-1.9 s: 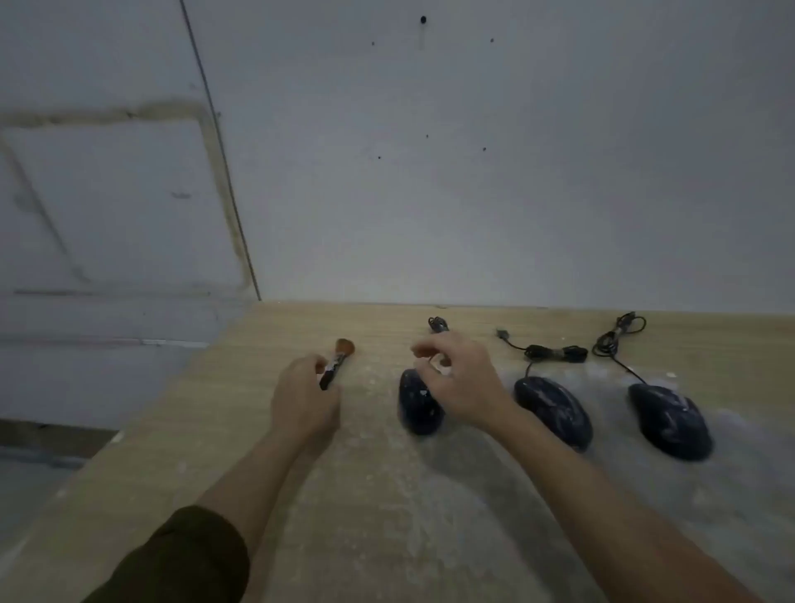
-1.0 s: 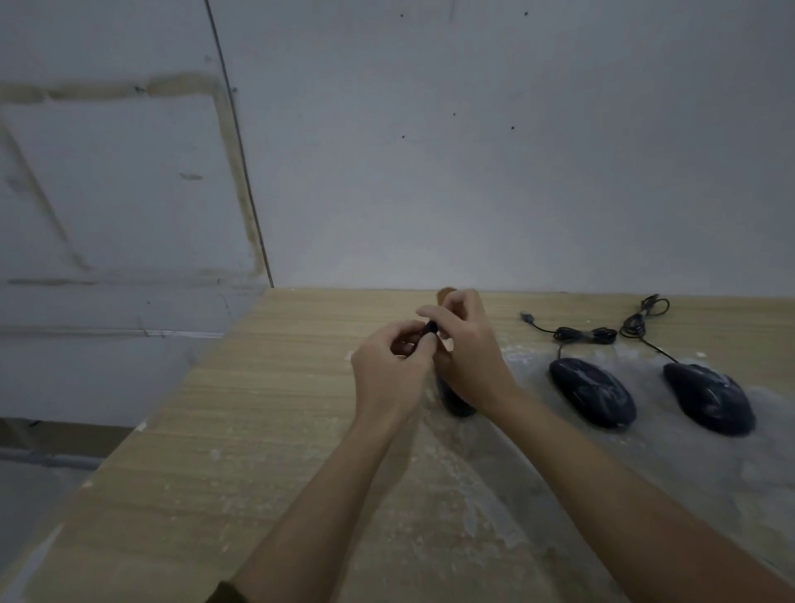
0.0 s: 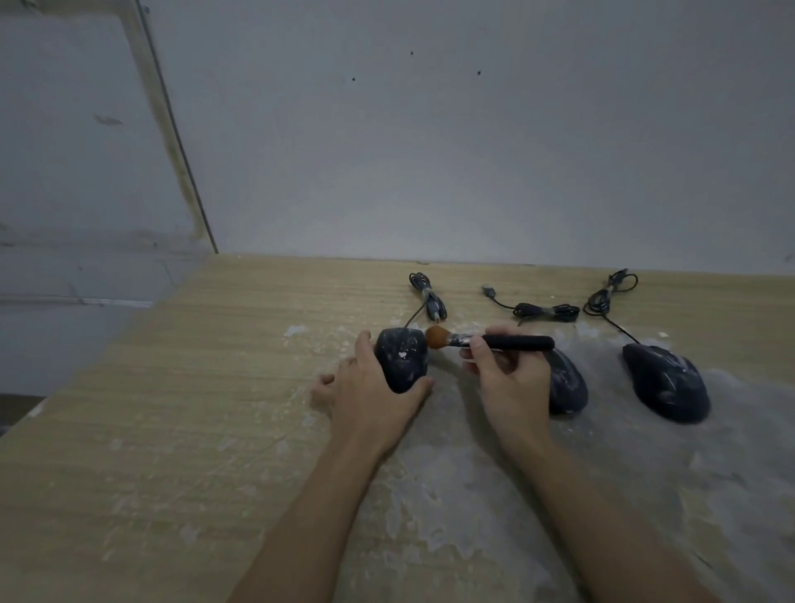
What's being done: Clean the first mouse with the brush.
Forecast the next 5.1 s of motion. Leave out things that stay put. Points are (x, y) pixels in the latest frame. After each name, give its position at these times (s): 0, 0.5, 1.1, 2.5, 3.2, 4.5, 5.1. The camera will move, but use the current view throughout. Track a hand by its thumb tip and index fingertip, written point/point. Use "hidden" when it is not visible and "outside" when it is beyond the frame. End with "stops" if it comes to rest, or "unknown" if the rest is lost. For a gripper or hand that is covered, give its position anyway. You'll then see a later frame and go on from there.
black-handled brush with orange bristles: (489, 341) (481, 336) (481, 334) (475, 284) (423, 301) (476, 262) (466, 274)
black wired mouse with white logo: (401, 359) (398, 353) (396, 352) (389, 337) (391, 337) (395, 334) (389, 326)
left hand: (433, 370)/(363, 322) (423, 370)/(365, 309) (415, 369)/(366, 309) (399, 368)/(364, 294) (408, 364)/(363, 298) (404, 368)/(371, 294) (392, 357)/(368, 301)
right hand: (476, 336)/(481, 329) (484, 329)/(478, 327) (478, 329)/(472, 325) (471, 268)/(463, 281) (405, 289)/(414, 298) (466, 251)/(464, 255) (463, 261)/(460, 264)

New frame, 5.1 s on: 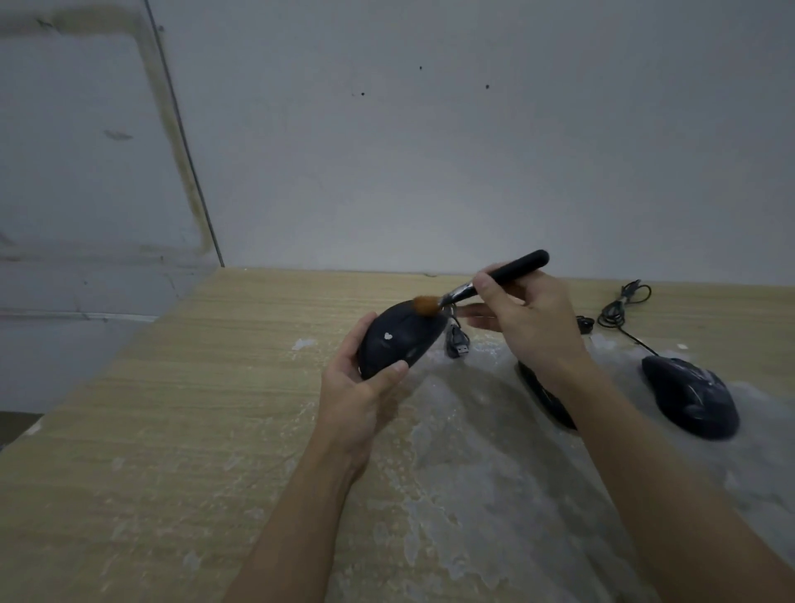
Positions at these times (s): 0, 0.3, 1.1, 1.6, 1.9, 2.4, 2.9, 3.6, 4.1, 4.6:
black-handled brush with orange bristles: (482, 283) (490, 290) (487, 270) (457, 261) (450, 286) (454, 285) (453, 289) (473, 284) (467, 309) (464, 289)
black wired mouse with white logo: (401, 338) (393, 335) (404, 347) (403, 346) (394, 343) (400, 352) (395, 343) (414, 355) (411, 349) (399, 324)
left hand: (406, 371)/(380, 312) (397, 364)/(369, 312) (371, 336)/(404, 330) (372, 332)/(405, 330) (365, 332)/(398, 330) (372, 337)/(404, 334) (362, 332)/(395, 330) (385, 337)/(413, 330) (386, 339)/(399, 320) (410, 343)/(373, 277)
right hand: (479, 271)/(476, 273) (482, 272)/(477, 284) (470, 256)/(467, 265) (439, 261)/(439, 258) (439, 277)/(437, 280) (442, 276)/(442, 277) (441, 280)/(438, 282) (460, 278)/(456, 278) (461, 298)/(454, 300) (455, 281)/(449, 281)

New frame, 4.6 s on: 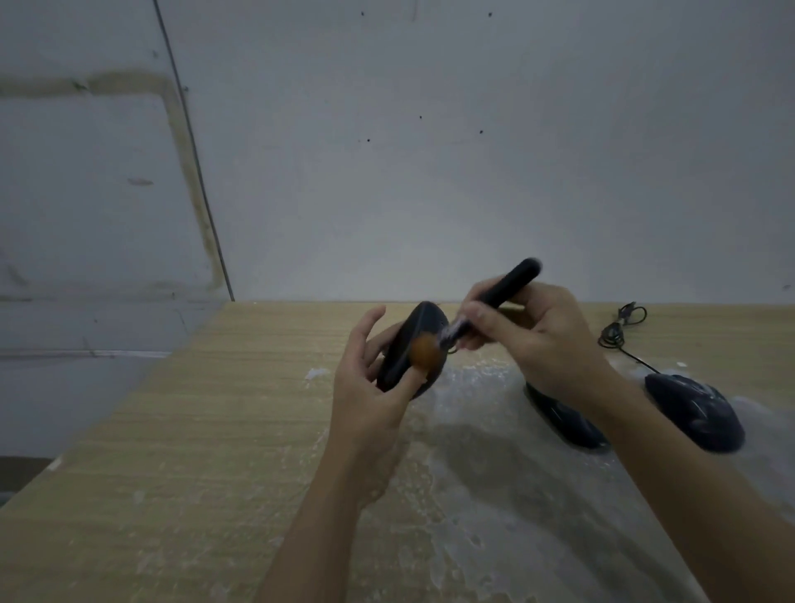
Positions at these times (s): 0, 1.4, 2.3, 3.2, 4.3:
black-handled brush with orange bristles: (476, 312) (477, 309) (452, 348) (497, 299) (479, 343)
left hand: (424, 366)/(387, 304) (434, 362)/(377, 273) (442, 364)/(394, 278) (431, 364)/(395, 281) (407, 327)/(426, 322)
right hand: (467, 305)/(461, 305) (458, 303)/(449, 301) (437, 338)/(434, 339) (478, 293)/(475, 290) (477, 297)/(456, 309)

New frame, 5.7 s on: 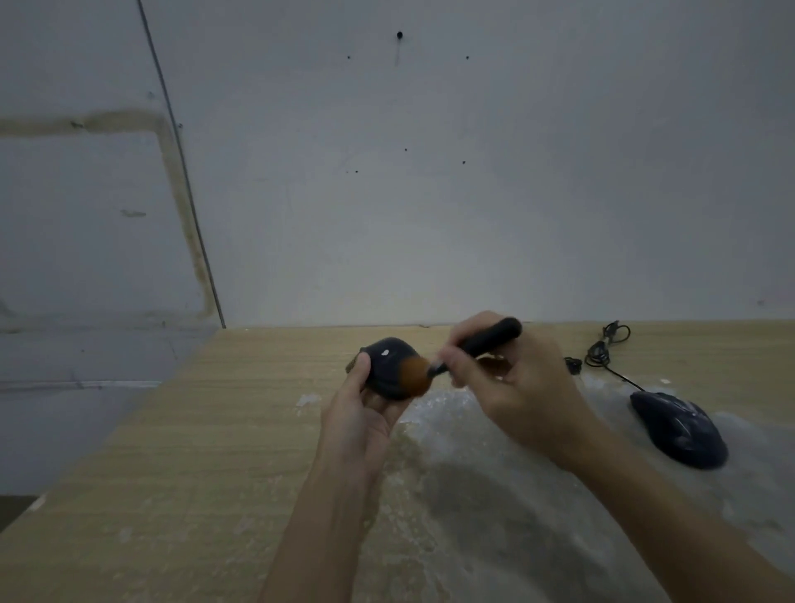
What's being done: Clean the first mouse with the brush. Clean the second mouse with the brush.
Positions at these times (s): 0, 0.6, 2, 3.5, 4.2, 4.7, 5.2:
black-handled brush with orange bristles: (460, 353) (502, 336) (478, 332) (503, 301) (450, 376) (436, 381) (450, 367)
black wired mouse with white logo: (390, 368) (392, 369) (381, 373) (407, 378) (398, 399) (393, 421) (391, 416)
left hand: (371, 352)/(387, 349) (370, 352)/(390, 354) (360, 349)/(383, 356) (396, 365)/(400, 332) (379, 375)/(400, 358) (382, 389)/(388, 380) (411, 425)/(379, 396)
right hand: (439, 349)/(443, 349) (480, 329)/(477, 333) (468, 316)/(463, 327) (491, 285)/(484, 292) (428, 330)/(417, 341) (412, 347)/(397, 357) (443, 327)/(432, 348)

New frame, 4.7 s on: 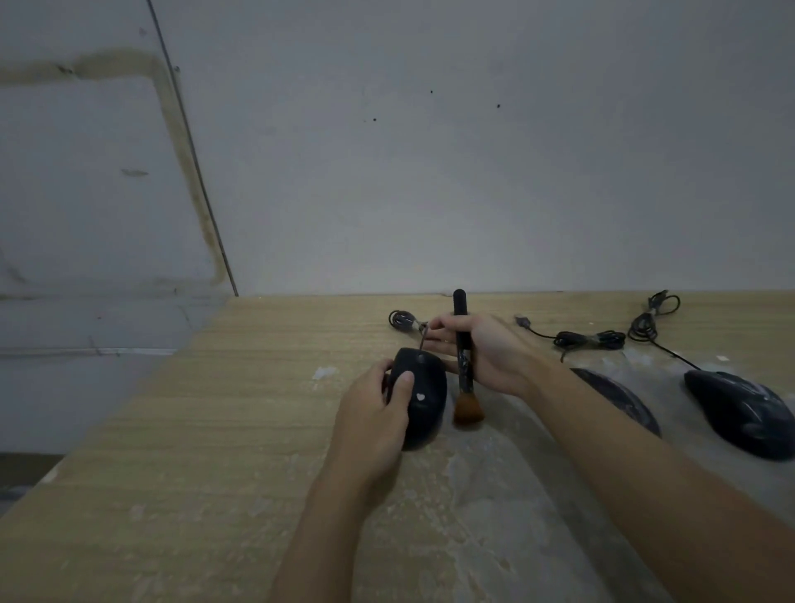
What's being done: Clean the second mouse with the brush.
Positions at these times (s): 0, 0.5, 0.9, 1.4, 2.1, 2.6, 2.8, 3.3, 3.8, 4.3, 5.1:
black-handled brush with orange bristles: (465, 356) (482, 341) (590, 341) (694, 363) (651, 359) (633, 282) (603, 274) (603, 267) (625, 288) (621, 279) (620, 269)
black wired mouse with white logo: (416, 397) (413, 390) (407, 386) (399, 396) stops
black wired mouse with dusty streaks: (619, 400) (619, 400) (619, 400) (619, 400) (592, 395) (519, 359) (519, 359) (521, 357) (518, 349) (518, 351) (514, 344)
left hand: (407, 365)/(412, 354) (438, 404)/(402, 371) (443, 376)/(405, 337) (587, 404)/(576, 396) (548, 370)/(561, 370) (487, 340)/(506, 328) (488, 341)/(506, 319) (490, 338)/(508, 312) (484, 329)/(508, 314) (482, 330)/(507, 316) (480, 327)/(508, 325)
right hand: (438, 318)/(422, 329) (474, 297)/(462, 319) (609, 284)/(575, 318) (670, 360)/(656, 347) (624, 355)/(618, 342) (634, 267)/(617, 274) (588, 265)/(585, 275) (598, 246)/(587, 263) (637, 245)/(619, 280) (621, 248)/(605, 271) (614, 243)/(594, 271)

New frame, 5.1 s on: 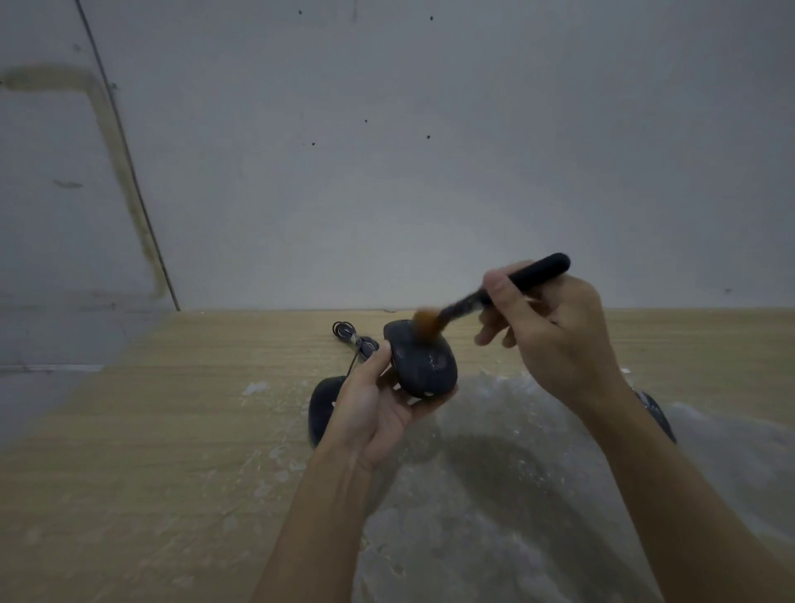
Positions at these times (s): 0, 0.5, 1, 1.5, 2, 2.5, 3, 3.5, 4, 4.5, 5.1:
black-handled brush with orange bristles: (492, 292) (464, 321) (482, 324) (504, 287) (471, 318) (480, 317) (484, 301) (474, 317) (457, 326) (464, 309) (449, 333)
black wired mouse with dusty streaks: (421, 359) (423, 359) (418, 354) (415, 356) (420, 365) (436, 371) (426, 361) (419, 347) (417, 348) stops
left hand: (393, 343)/(421, 341) (404, 344)/(421, 340) (394, 339)/(423, 337) (390, 339)/(419, 332) (394, 347)/(427, 341) (411, 347)/(439, 338) (453, 368)/(427, 334) (440, 370)/(422, 327) (439, 372)/(423, 324) (437, 371)/(429, 326) (432, 374)/(423, 325)
right hand: (483, 270)/(475, 294) (461, 290)/(451, 312) (476, 284)/(471, 314) (493, 268)/(488, 281) (458, 296)/(459, 316) (469, 294)/(466, 314) (478, 291)/(472, 297) (463, 302)/(466, 314) (446, 309)/(452, 321) (449, 296)/(456, 312) (439, 312)/(445, 331)

